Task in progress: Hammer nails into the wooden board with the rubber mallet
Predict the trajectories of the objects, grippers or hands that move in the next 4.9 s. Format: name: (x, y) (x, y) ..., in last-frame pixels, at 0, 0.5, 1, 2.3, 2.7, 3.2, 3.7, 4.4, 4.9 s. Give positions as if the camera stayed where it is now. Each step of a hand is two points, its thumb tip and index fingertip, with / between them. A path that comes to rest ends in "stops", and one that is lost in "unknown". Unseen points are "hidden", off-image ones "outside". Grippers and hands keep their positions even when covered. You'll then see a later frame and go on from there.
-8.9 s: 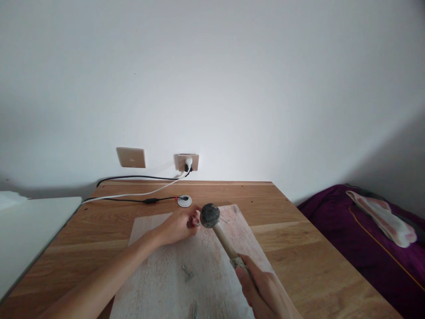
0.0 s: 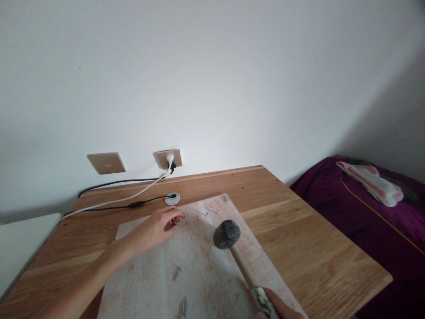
left hand: (174, 225)/(183, 223) (173, 226)/(180, 219) (172, 228)/(182, 216) (169, 227)/(180, 218) (171, 228)/(180, 217) (174, 226)/(177, 222) (174, 226)/(180, 216) stops

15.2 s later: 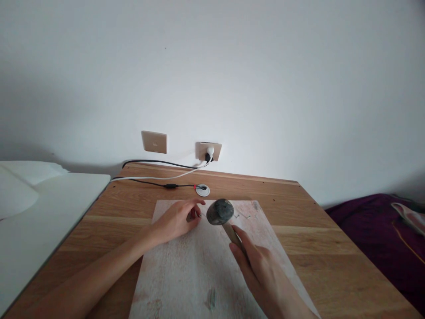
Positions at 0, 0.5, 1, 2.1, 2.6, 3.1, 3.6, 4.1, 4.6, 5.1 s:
rubber mallet with wooden handle: (229, 230) (222, 225) (220, 225) (221, 224) (222, 223) (219, 224) stops
right hand: (234, 243)/(227, 230) (225, 237)/(219, 225) (224, 237)/(218, 224) (225, 236)/(219, 223) (226, 235)/(220, 223) (223, 237)/(217, 224) stops

